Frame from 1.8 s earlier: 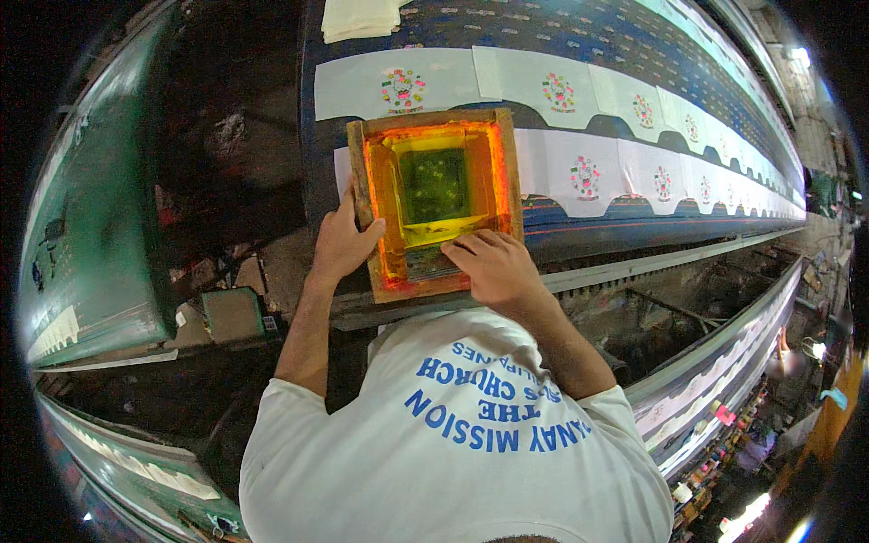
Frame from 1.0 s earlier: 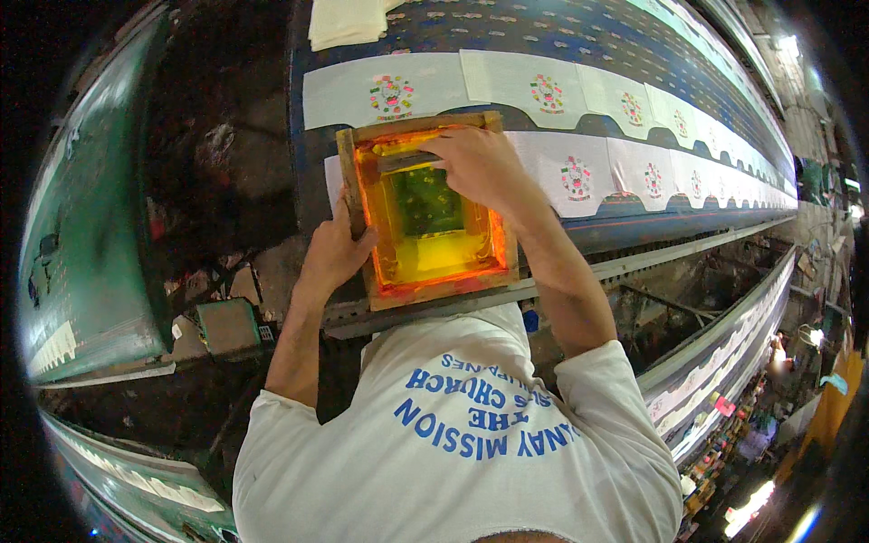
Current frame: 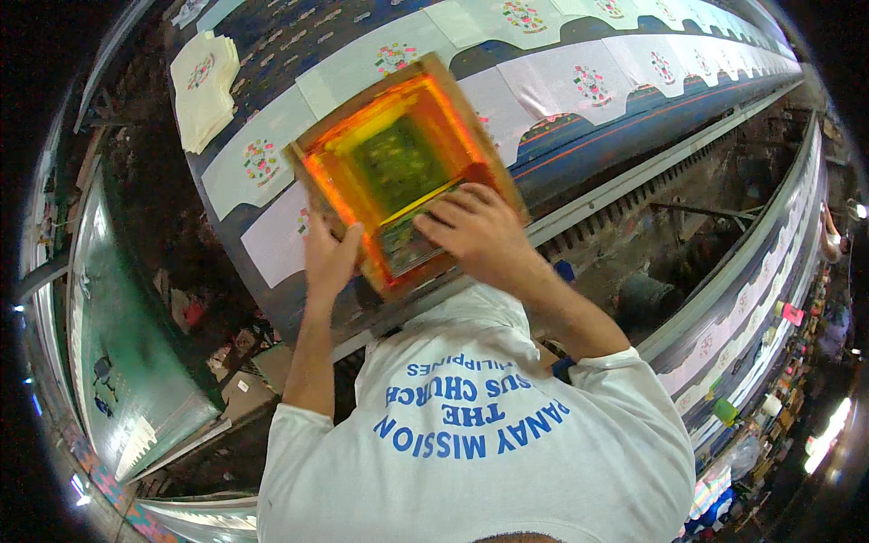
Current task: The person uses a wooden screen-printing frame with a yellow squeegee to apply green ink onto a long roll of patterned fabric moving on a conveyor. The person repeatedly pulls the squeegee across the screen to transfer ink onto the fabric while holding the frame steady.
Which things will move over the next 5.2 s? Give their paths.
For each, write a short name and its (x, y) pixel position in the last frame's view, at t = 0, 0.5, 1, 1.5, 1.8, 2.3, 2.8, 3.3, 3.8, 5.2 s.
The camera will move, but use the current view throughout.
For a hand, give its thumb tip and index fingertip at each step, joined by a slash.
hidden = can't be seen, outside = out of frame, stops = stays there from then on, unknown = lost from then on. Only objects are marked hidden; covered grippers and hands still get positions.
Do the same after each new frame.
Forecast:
wooden screen-printing frame: (406, 174) (469, 151) (463, 151) (474, 151) (476, 151) (469, 149) (579, 104) (568, 107) (575, 101) (645, 83)
squeegee with yellow blade: (420, 229) (493, 195) (497, 201) (454, 120) (451, 117) (496, 191) (608, 144) (615, 146) (571, 76) (674, 115)
left hand: (354, 224)/(318, 187) (419, 190)/(387, 156) (418, 190)/(384, 157) (431, 183)/(383, 146) (433, 187)/(378, 147) (430, 186)/(387, 152) (549, 128)/(513, 94) (540, 132)/(512, 103) (549, 123)/(517, 89) (631, 99)/(602, 71)
right hand: (442, 241)/(425, 220) (518, 206)/(495, 184) (528, 208)/(500, 186) (484, 118)/(459, 105) (481, 113)/(459, 103) (536, 201)/(503, 178) (628, 161)/(610, 131) (634, 156)/(618, 136) (592, 77)/(576, 66) (686, 129)/(677, 104)

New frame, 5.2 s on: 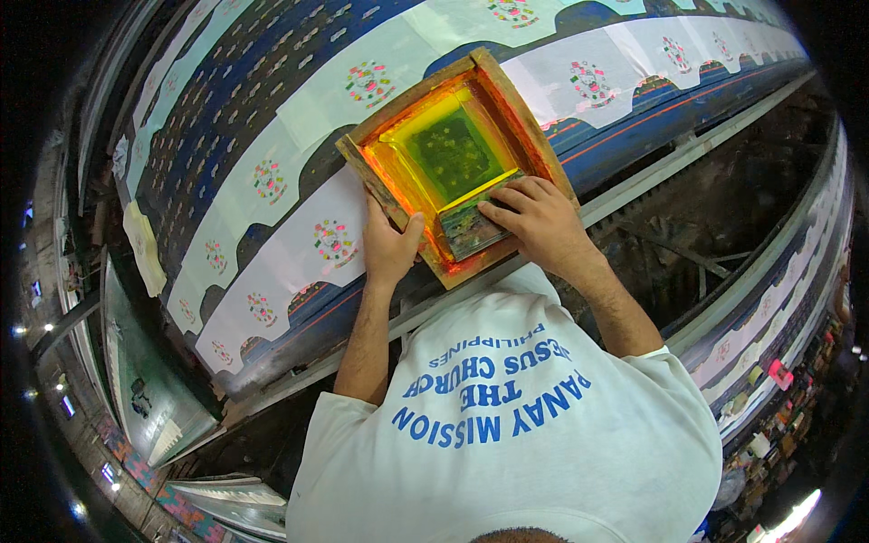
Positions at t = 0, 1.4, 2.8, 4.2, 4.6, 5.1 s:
wooden screen-printing frame: (458, 167) (463, 165) (567, 104) (618, 75) (658, 70) (654, 71)
squeegee with yellow blade: (478, 221) (470, 180) (620, 156) (652, 117) (691, 104) (698, 102)
left hand: (415, 215)/(381, 183) (429, 202)/(394, 171) (534, 138)/(493, 100) (593, 106)/(546, 59) (643, 87)/(604, 47) (639, 90)/(596, 52)
right hand: (509, 231)/(481, 205) (503, 177)/(475, 163) (636, 159)/(621, 140) (671, 133)/(659, 107) (702, 115)/(693, 95) (708, 106)/(698, 92)

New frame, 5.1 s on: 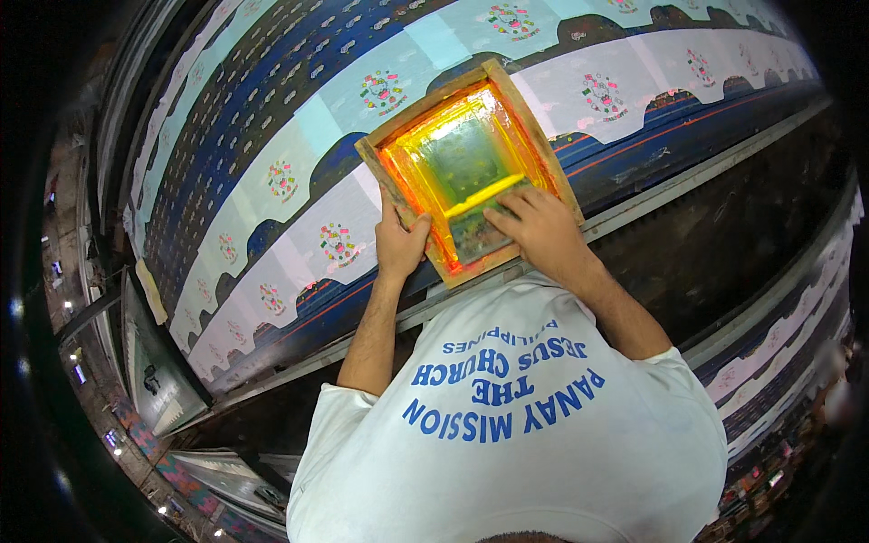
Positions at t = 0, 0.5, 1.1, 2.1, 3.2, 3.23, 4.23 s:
wooden screen-printing frame: (468, 172) (467, 174) (477, 163) (583, 115) (600, 119) (600, 115) (597, 113)
squeegee with yellow blade: (485, 227) (434, 138) (498, 215) (622, 151) (605, 150) (610, 157) (617, 133)
left hand: (424, 215)/(379, 180) (433, 212)/(388, 176) (437, 205)/(388, 166) (552, 146)/(501, 107) (553, 128)/(511, 110) stops
right hand: (509, 225)/(492, 209) (474, 133)/(445, 121) (535, 225)/(507, 200) (644, 155)/(627, 138) (630, 137)/(601, 123) (637, 149)/(608, 134) (652, 135)/(625, 117)

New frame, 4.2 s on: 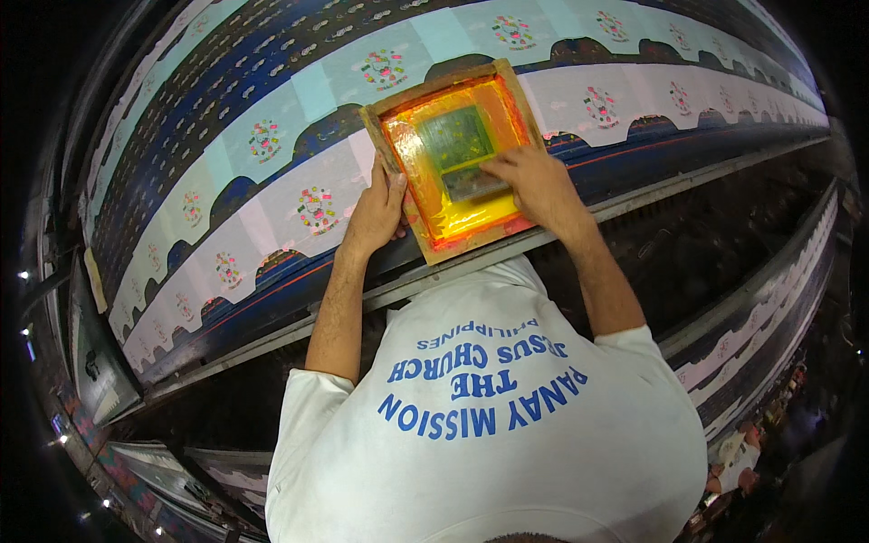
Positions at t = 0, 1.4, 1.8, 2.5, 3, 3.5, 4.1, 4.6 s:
wooden screen-printing frame: (459, 159) (582, 122) (582, 123) (596, 125) (597, 125) (590, 121) (666, 107) (660, 108)
squeegee with yellow blade: (475, 181) (606, 154) (602, 169) (613, 157) (590, 95) (615, 161) (684, 142) (687, 144)
left hand: (405, 173)/(379, 152) (551, 143)/(509, 98) (552, 144)/(513, 97) (562, 142)/(514, 98) (561, 142)/(516, 97) (558, 141)/(513, 97) (648, 119)/(618, 74) (643, 120)/(614, 78)
right hand: (517, 182)/(487, 163) (631, 174)/(619, 150) (629, 181)/(610, 160) (643, 156)/(618, 142) (625, 103)/(599, 86) (642, 169)/(622, 150) (697, 153)/(688, 131) (699, 152)/(689, 135)

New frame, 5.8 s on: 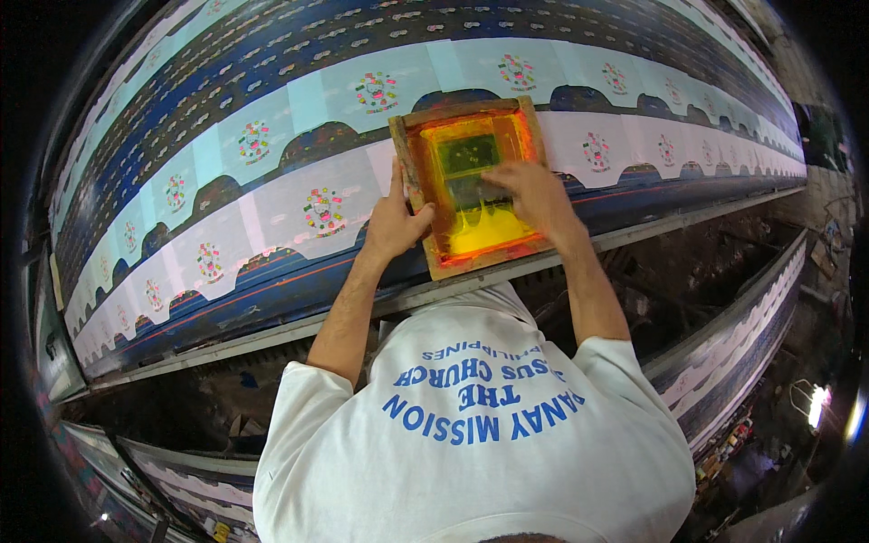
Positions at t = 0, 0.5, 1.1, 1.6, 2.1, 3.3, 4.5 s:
wooden screen-printing frame: (474, 186) (482, 175) (576, 163) (576, 162) (583, 164) (590, 162) (645, 158)
squeegee with yellow blade: (479, 189) (501, 224) (598, 206) (595, 199) (589, 171) (610, 194) (670, 186)
left hand: (429, 208)/(389, 158) (440, 203)/(401, 151) (546, 178)/(519, 129) (546, 178)/(524, 130) (553, 178)/(522, 130) (560, 176)/(531, 129) (628, 167)/(617, 129)
right hand: (515, 196)/(487, 176) (532, 235)/(512, 212) (612, 218)/(604, 197) (612, 217)/(602, 190) (606, 183)/(595, 160) (630, 209)/(621, 185) (677, 200)/(675, 182)

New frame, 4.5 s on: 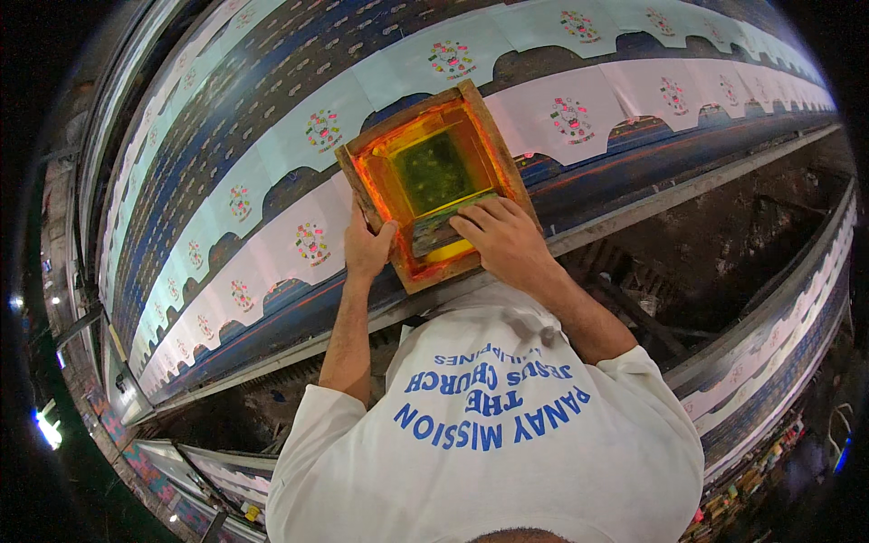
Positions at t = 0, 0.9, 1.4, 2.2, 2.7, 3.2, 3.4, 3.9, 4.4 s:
wooden screen-printing frame: (437, 185) (449, 186) (448, 190) (561, 138) (561, 136) (570, 137) (574, 138) (574, 137) (657, 109)
squeegee with yellow blade: (445, 228) (421, 143) (460, 221) (587, 179) (590, 179) (554, 100) (554, 91) (593, 177) (679, 146)
left hand: (391, 221)/(359, 182) (407, 217)/(363, 181) (409, 216)/(363, 182) (522, 162)/(484, 119) (522, 160)/(492, 118) (531, 161)/(485, 120) (535, 161)/(487, 119) (531, 156)/(492, 113) (631, 122)/(605, 85)
right hand: (479, 239)/(454, 219) (459, 135)/(430, 127) (498, 220)/(469, 206) (615, 189)/(596, 167) (620, 191)/(601, 167) (591, 100)/(565, 84) (587, 90)/(559, 77) (625, 188)/(603, 164) (698, 160)/(686, 138)

